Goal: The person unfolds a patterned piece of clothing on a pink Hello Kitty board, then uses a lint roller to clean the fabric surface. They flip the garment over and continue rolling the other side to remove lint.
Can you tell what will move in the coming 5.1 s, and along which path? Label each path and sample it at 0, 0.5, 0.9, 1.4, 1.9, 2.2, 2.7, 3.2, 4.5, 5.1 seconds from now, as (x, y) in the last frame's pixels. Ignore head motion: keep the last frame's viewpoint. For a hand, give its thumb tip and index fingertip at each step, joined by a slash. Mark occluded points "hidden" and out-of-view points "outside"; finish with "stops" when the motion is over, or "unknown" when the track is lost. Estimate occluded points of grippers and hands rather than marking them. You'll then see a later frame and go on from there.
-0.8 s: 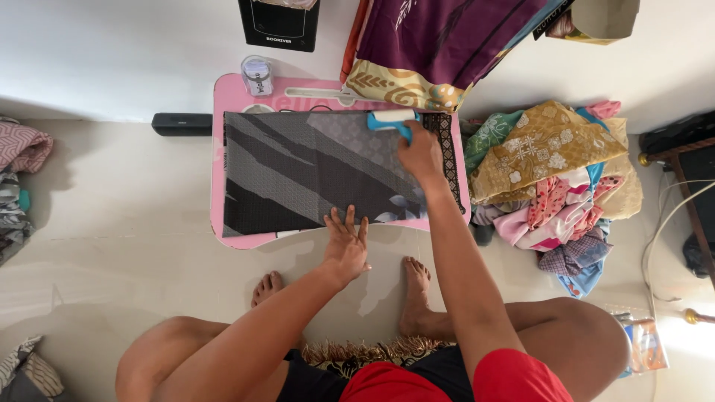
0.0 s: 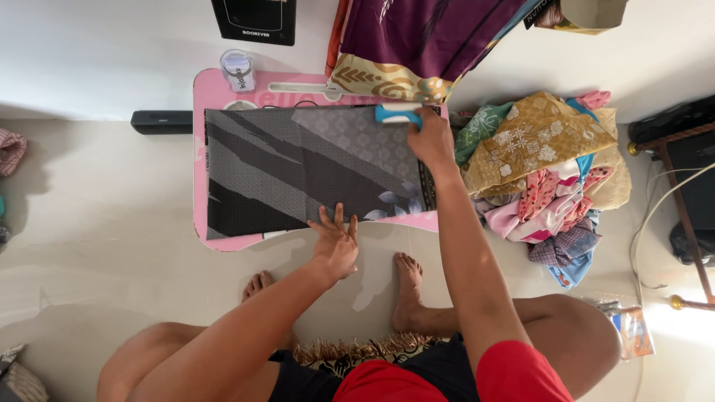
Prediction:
blue and white lint roller: (400, 115) (427, 149) (427, 135) (441, 195) (392, 186) (371, 111) (344, 182) (334, 161) (269, 115) (225, 130)
left hand: (352, 268)/(352, 218) (340, 256)/(355, 219) (340, 257)/(353, 219) (344, 257)/(354, 217) (338, 242)/(339, 216) (339, 241)/(340, 215) (330, 242)/(316, 223) (321, 240)/(312, 218) (314, 243)/(310, 218) (316, 237)/(309, 215)
right hand: (417, 131)/(416, 119) (435, 166)/(438, 156) (448, 147)/(444, 134) (473, 202)/(460, 191) (406, 206)/(404, 188) (380, 132)/(381, 118) (352, 207)/(352, 191) (340, 188)/(346, 175) (278, 135)/(282, 122) (244, 150)/(240, 136)

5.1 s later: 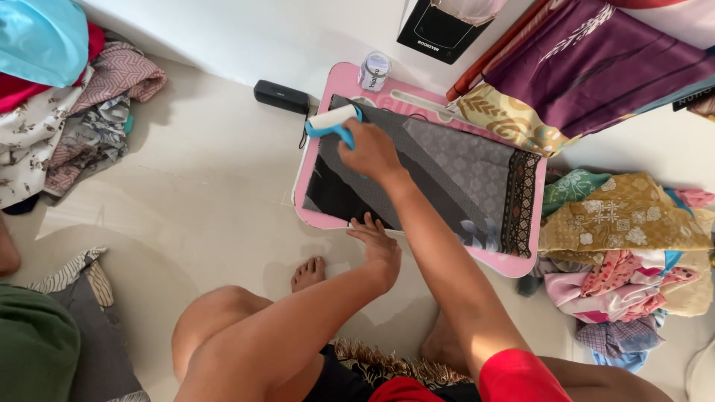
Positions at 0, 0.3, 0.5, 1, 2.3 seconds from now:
blue and white lint roller: (335, 124) (376, 167) (380, 195) (361, 200) outside
left hand: (380, 247)/(378, 224) (350, 220)/(343, 207) (322, 206)/(317, 205) (324, 190)/(325, 159) (335, 207)/(317, 194)
right hand: (347, 147)/(345, 133) (402, 178)/(395, 160) (410, 202)/(401, 187) (390, 210)/(384, 194) outside

